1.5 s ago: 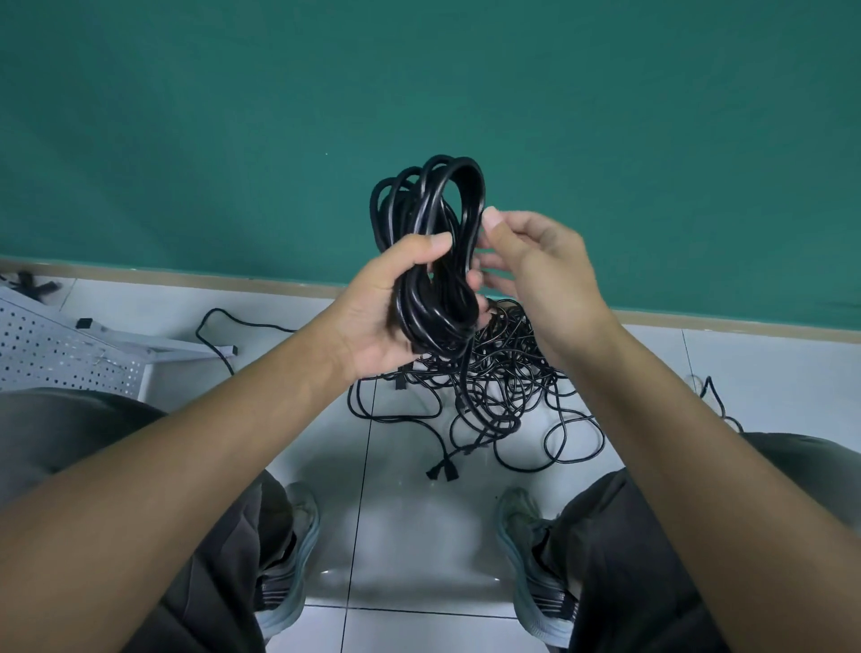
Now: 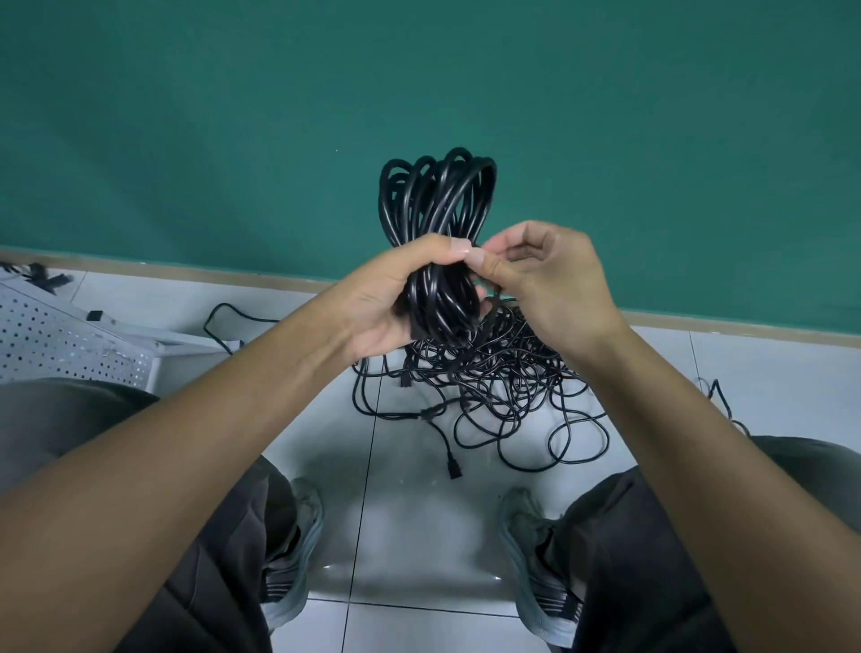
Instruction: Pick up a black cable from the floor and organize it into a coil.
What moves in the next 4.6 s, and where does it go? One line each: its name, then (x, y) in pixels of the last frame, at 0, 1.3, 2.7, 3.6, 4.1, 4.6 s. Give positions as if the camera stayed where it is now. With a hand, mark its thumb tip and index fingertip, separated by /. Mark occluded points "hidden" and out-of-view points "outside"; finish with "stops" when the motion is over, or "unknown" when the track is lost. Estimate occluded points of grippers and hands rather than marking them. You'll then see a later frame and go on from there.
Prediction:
coiled black power cable: (437, 242) (445, 233) (390, 222) (475, 336) (500, 392) (460, 285)
left hand: (475, 259)/(490, 276) (463, 259)/(495, 273) (428, 213)/(425, 229) (516, 365)/(500, 385) (498, 438)/(496, 438) (480, 267)/(540, 315)
right hand: (466, 252)/(482, 259) (515, 197)/(518, 201) (461, 231)/(438, 296) (481, 260)/(500, 234) (475, 254)/(457, 290) (554, 256)/(412, 288)

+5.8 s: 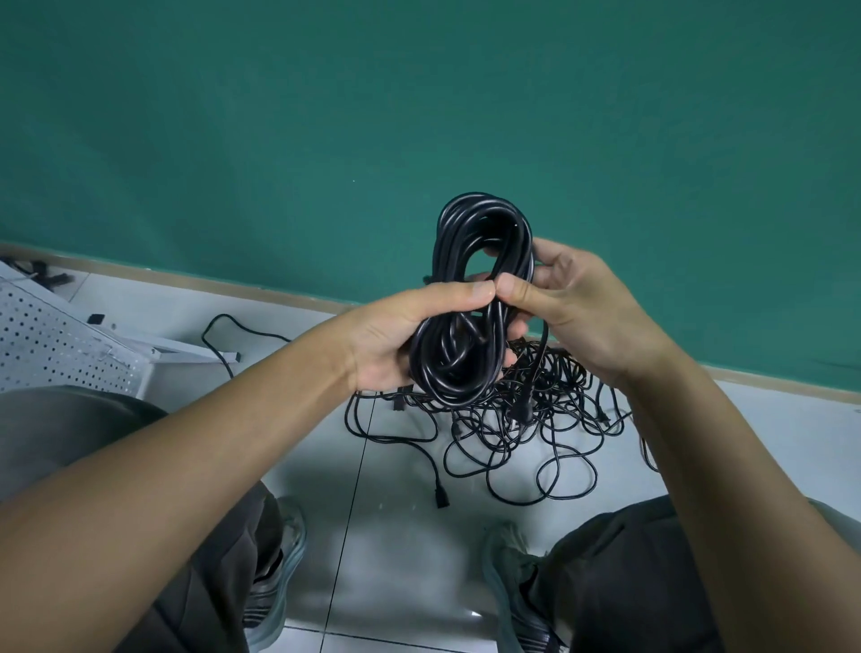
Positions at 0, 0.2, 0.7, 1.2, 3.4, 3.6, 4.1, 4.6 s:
coiled black power cable: (471, 307) (469, 300) (457, 296) (440, 291) (468, 323) (478, 323) (480, 301) (476, 283)
left hand: (502, 307)/(526, 315) (501, 309)/(508, 322) (502, 294)/(494, 305) (469, 281)/(456, 284) (465, 286)/(530, 356) (483, 315)/(512, 352) (515, 327)/(504, 312) (490, 281)/(497, 272)
right hand: (494, 282)/(481, 265) (500, 280)/(486, 273) (501, 292)/(494, 302) (498, 291)/(494, 296) (510, 297)/(445, 291) (477, 282)/(475, 334) (496, 274)/(467, 287) (483, 293)/(473, 288)

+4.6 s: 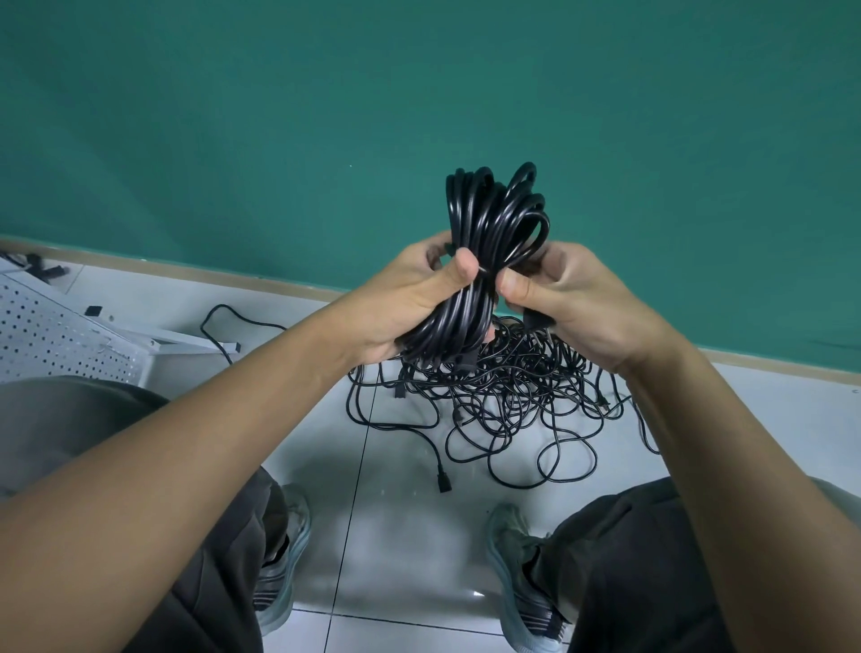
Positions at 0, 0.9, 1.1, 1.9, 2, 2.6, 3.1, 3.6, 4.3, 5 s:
coiled black power cable: (478, 267) (453, 254) (452, 272) (475, 285) (471, 281) (440, 279) (453, 291) (453, 287) (463, 292) (478, 276)
left hand: (493, 262)/(499, 256) (472, 216)/(494, 260) (469, 236)/(512, 270) (498, 270)/(523, 285) (503, 262)/(519, 279) (470, 244)/(475, 270) (469, 245)/(487, 270) (456, 227)/(481, 270) (437, 231)/(479, 263) (452, 235)/(477, 250)
right hand: (486, 276)/(474, 272) (532, 270)/(505, 244) (518, 267)/(509, 254) (550, 247)/(533, 258) (555, 254)/(539, 257) (545, 231)/(527, 223) (505, 249)/(508, 249) (491, 249)/(495, 255) (482, 262)/(492, 273) (515, 267)/(504, 247)

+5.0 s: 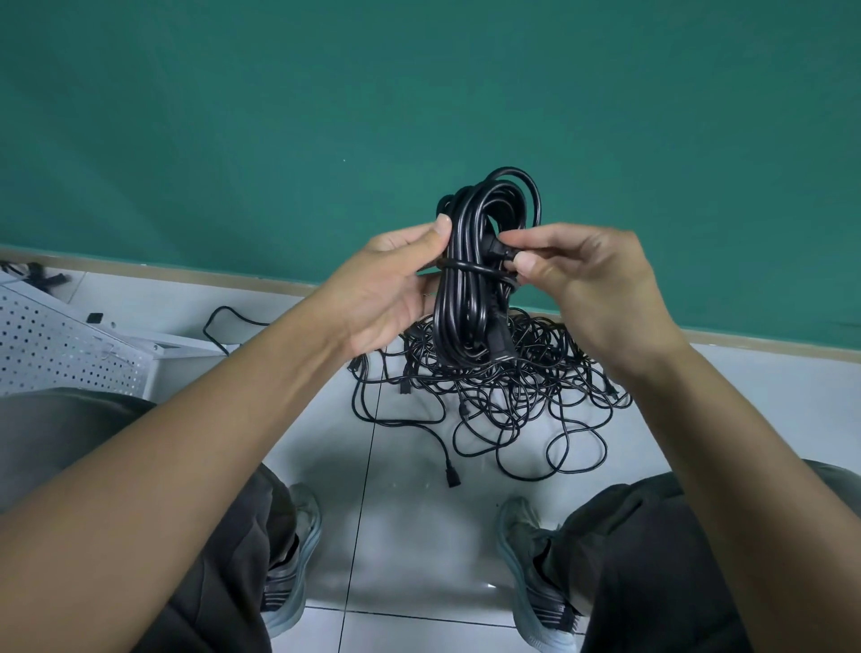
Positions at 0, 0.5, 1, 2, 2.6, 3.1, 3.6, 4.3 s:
coiled black power cable: (478, 269) (482, 262) (489, 270) (484, 254) (478, 303) (494, 277) (518, 273) (517, 299)
left hand: (449, 227)/(476, 242) (454, 223)/(479, 231) (465, 225)/(490, 237) (440, 203)/(494, 230) (466, 253)/(479, 262) (455, 227)/(474, 244) (457, 242)/(473, 248) (479, 256)/(457, 282)
right hand: (515, 258)/(503, 238) (519, 243)/(512, 240) (517, 239)/(533, 219) (549, 233)/(528, 213) (523, 280)/(496, 286) (523, 255)/(514, 245) (546, 243)/(534, 230) (520, 305)/(495, 286)

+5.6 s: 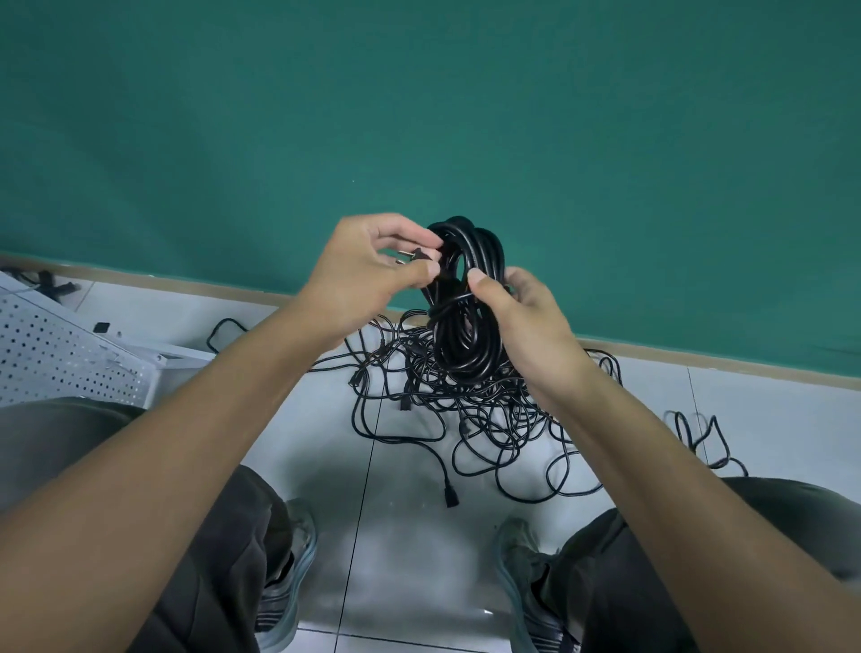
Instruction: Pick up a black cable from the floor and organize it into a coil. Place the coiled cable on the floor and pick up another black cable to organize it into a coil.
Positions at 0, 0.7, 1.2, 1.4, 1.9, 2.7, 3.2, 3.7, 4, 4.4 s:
coiled black power cable: (465, 299) (431, 273) (303, 275) (277, 320) (285, 422) (289, 429) stops
loose black power cable: (235, 322) (235, 322) (235, 322) (235, 322) (235, 322) (235, 322) (235, 322) (189, 298) (171, 267) (240, 239)
left hand: (433, 269)/(437, 246) (425, 218)/(409, 200) (297, 242)/(278, 220) (271, 295)/(251, 265) (275, 396)/(268, 385) (260, 383)/(256, 376) (276, 387)/(251, 406) (262, 372)/(247, 374) (250, 347)/(253, 341) (277, 259)/(275, 246)
right hand: (472, 268)/(466, 276) (444, 237)/(431, 247) (347, 310)/(351, 293) (346, 358)/(350, 337) (345, 390)/(346, 372) (339, 385)/(335, 363) (348, 375)/(349, 354) (340, 379)/(340, 361) (322, 354)/(323, 335) (301, 308)/(305, 262)

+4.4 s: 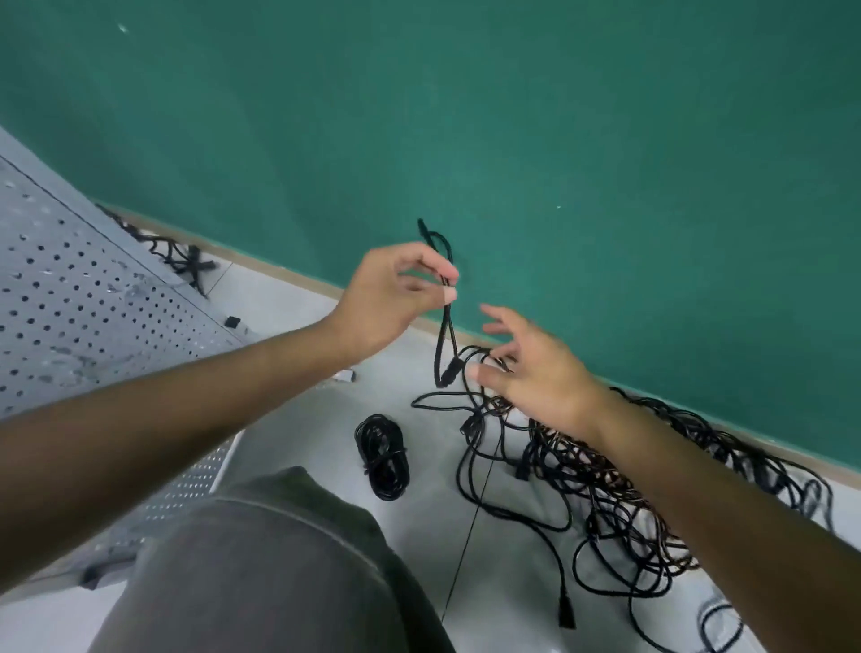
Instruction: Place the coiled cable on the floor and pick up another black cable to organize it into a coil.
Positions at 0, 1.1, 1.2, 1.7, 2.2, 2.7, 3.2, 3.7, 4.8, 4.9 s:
loose black power cable: (447, 289) outside outside outside outside outside outside outside (797, 374) (812, 420)
left hand: (450, 299)/(453, 283) outside outside outside (853, 238)/outside outside outside outside (817, 365)/(819, 423) (851, 388)/(858, 455)
right hand: (467, 368)/(477, 305) outside outside outside outside outside outside outside (838, 490)/outside (839, 477)/outside

